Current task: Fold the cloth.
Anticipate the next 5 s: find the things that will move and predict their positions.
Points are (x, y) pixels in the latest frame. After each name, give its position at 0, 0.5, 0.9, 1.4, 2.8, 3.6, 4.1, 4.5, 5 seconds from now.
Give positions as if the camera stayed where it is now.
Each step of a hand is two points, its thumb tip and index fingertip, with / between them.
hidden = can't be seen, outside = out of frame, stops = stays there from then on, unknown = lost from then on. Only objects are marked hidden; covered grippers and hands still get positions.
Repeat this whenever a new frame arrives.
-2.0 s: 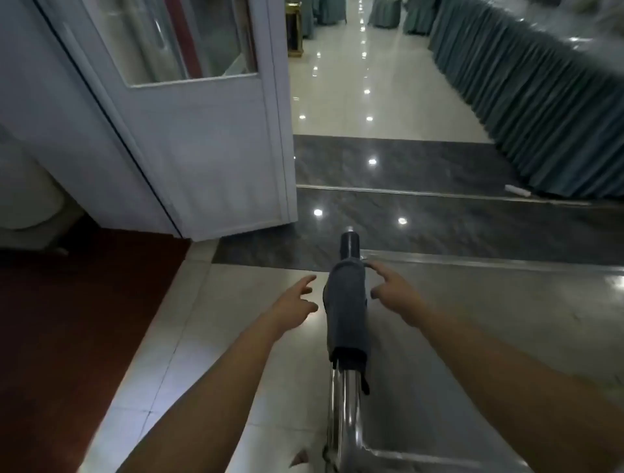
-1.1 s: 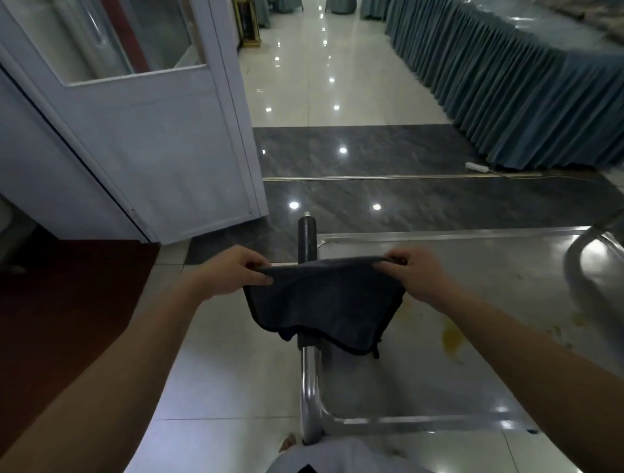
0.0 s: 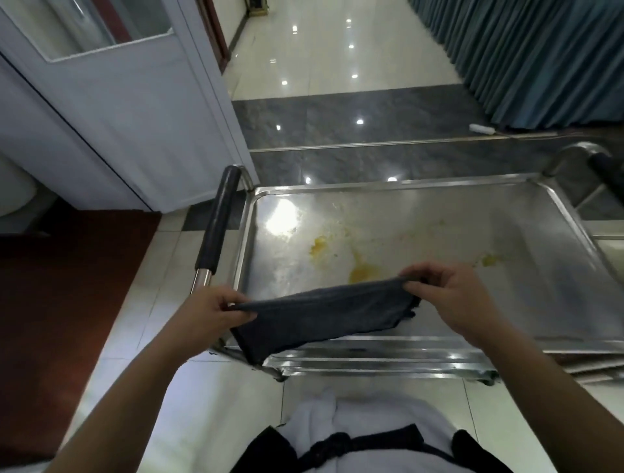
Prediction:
dark grey cleaning cloth: (324, 314) (320, 310) (330, 327) (308, 302) (316, 297) (328, 342) (304, 344) (300, 317) (304, 320)
left hand: (251, 310)/(258, 312) (249, 313)/(255, 301) (255, 328)/(262, 305) (216, 264)/(227, 272) (345, 262)/(360, 261) (300, 343)/(304, 339) (283, 354)/(286, 330) (277, 298)/(281, 282) (280, 304)/(283, 286)
right hand: (408, 285)/(399, 278) (412, 298)/(407, 290) (422, 320)/(410, 307) (435, 305)/(446, 257) (342, 271)/(325, 270) (353, 334)/(353, 314) (325, 317)/(321, 307) (328, 287)/(307, 280) (336, 289)/(323, 286)

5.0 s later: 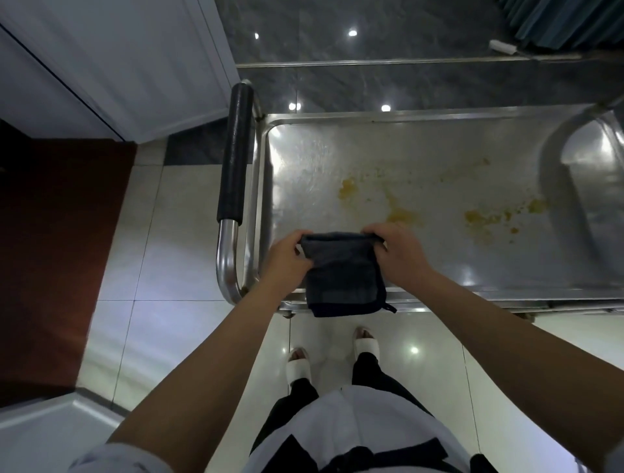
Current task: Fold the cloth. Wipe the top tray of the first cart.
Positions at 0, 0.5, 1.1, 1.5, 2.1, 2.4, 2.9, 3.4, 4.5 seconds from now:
dark grey cleaning cloth: (343, 274) (341, 289) (350, 297) (386, 266) (345, 237) (334, 208) (301, 128) (285, 140) (293, 274)
left hand: (316, 257)/(319, 237) (300, 310)/(312, 293) (331, 292)/(323, 285) (378, 250)/(372, 254) (334, 217)/(335, 232) (254, 149)/(239, 125) (250, 146)/(225, 109) (245, 148)/(223, 109) (247, 149)/(236, 126)
right hand: (378, 240)/(362, 236) (377, 326)/(365, 309) (386, 318)/(374, 300) (384, 325)/(391, 246) (363, 247)/(328, 216) (328, 204)/(327, 198) (299, 147)/(291, 114) (247, 144)/(263, 116) (273, 304)/(264, 269)

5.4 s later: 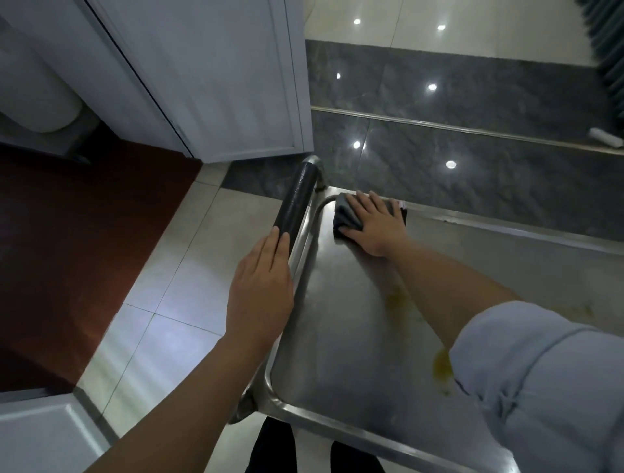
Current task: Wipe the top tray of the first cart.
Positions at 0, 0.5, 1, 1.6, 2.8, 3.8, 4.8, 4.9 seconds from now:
dark grey cleaning cloth: (366, 218) (401, 244) (331, 384) (403, 227) (408, 442) (430, 409) (477, 233) (478, 233)
left hand: (287, 267)/(279, 240) (284, 270)/(279, 238) (285, 271)/(280, 238) (287, 268)/(281, 237) (296, 287)/(303, 245) (373, 327)/(362, 289) (372, 321)/(361, 287) (372, 321)/(360, 286)
right hand: (342, 227)/(349, 194) (371, 248)/(388, 215) (304, 423)/(292, 373) (373, 233)/(390, 198) (379, 455)/(389, 401) (395, 386)/(423, 355) (453, 209)/(480, 195) (454, 208)/(483, 195)

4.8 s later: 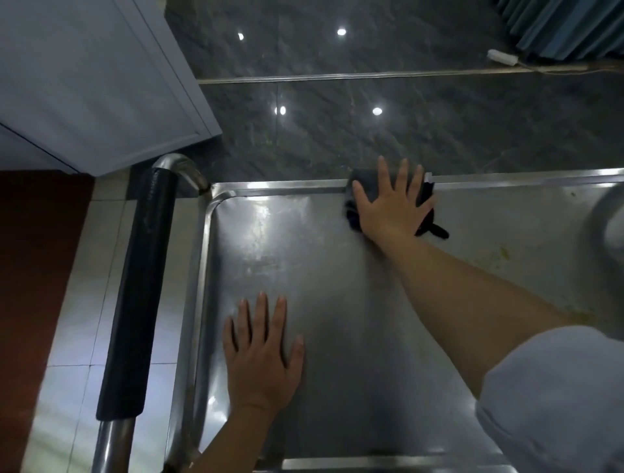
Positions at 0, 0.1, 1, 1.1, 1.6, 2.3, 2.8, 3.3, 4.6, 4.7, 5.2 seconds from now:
dark grey cleaning cloth: (389, 203) (390, 203) (381, 212) (400, 211) (393, 291) outside (500, 472) (469, 372) (503, 373) (517, 393) (534, 413)
left hand: (297, 338)/(278, 301) (296, 338)/(277, 300) (296, 337)/(277, 300) (297, 337)/(278, 299) (296, 337)/(275, 298) (298, 340)/(277, 300) (364, 361)/(340, 318) (384, 374)/(358, 338) (385, 367)/(355, 330) (386, 367)/(355, 331) (434, 350)/(405, 310)
right hand: (357, 183)/(384, 159) (358, 182)/(386, 159) (350, 206)/(363, 174) (368, 202)/(383, 171) (360, 285)/(378, 249) (426, 456)/(450, 402) (461, 452)/(475, 400) (431, 360)/(437, 317) (468, 365)/(467, 323) (481, 387)/(479, 340) (495, 397)/(502, 354)

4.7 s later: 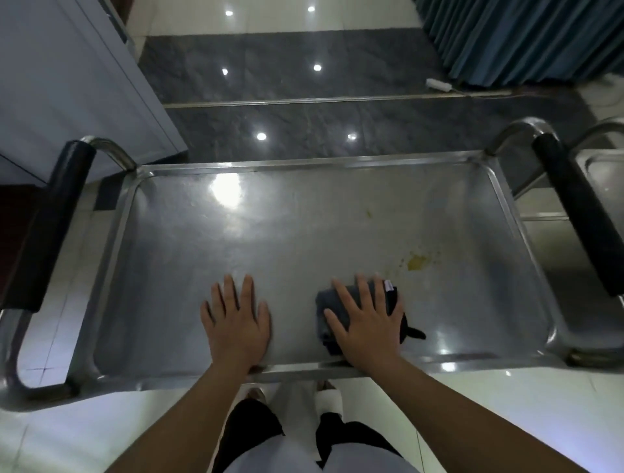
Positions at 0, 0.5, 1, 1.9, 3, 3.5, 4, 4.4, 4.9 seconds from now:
dark grey cleaning cloth: (360, 316) (374, 331) (358, 211) (364, 285) (406, 333) (396, 268) (377, 190) (378, 177) (414, 288)
left hand: (261, 303)/(244, 281) (301, 289)/(283, 260) (300, 293)/(284, 266) (302, 292)/(283, 263) (323, 289)/(304, 263) stops
right hand: (330, 311)/(337, 279) (344, 320)/(357, 291) (335, 201)/(348, 183) (336, 274)/(350, 246) (368, 299)/(378, 269) (363, 243)/(376, 214) (350, 167)/(364, 142) (353, 157)/(362, 132) (387, 265)/(398, 237)

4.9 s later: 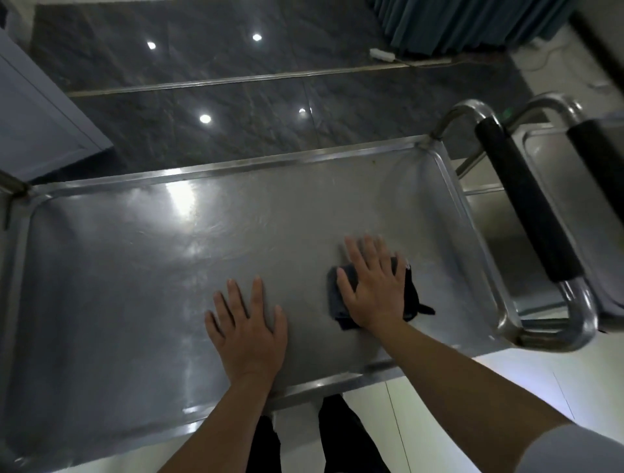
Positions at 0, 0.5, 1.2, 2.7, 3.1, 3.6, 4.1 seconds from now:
dark grey cleaning cloth: (371, 293) (389, 328) (353, 173) (460, 294) (405, 355) (339, 383) (313, 397)
left hand: (276, 311)/(254, 283) (276, 314)/(254, 287) (278, 311)/(261, 284) (281, 320)/(262, 290) (283, 321)/(264, 289) (260, 339)/(256, 305) (242, 419)/(251, 403)
right hand: (342, 272)/(350, 239) (369, 313)/(380, 281) (332, 163)/(341, 140) (446, 278)/(464, 252) (390, 338)/(409, 307) (307, 418)/(339, 344) (333, 414)/(321, 392)

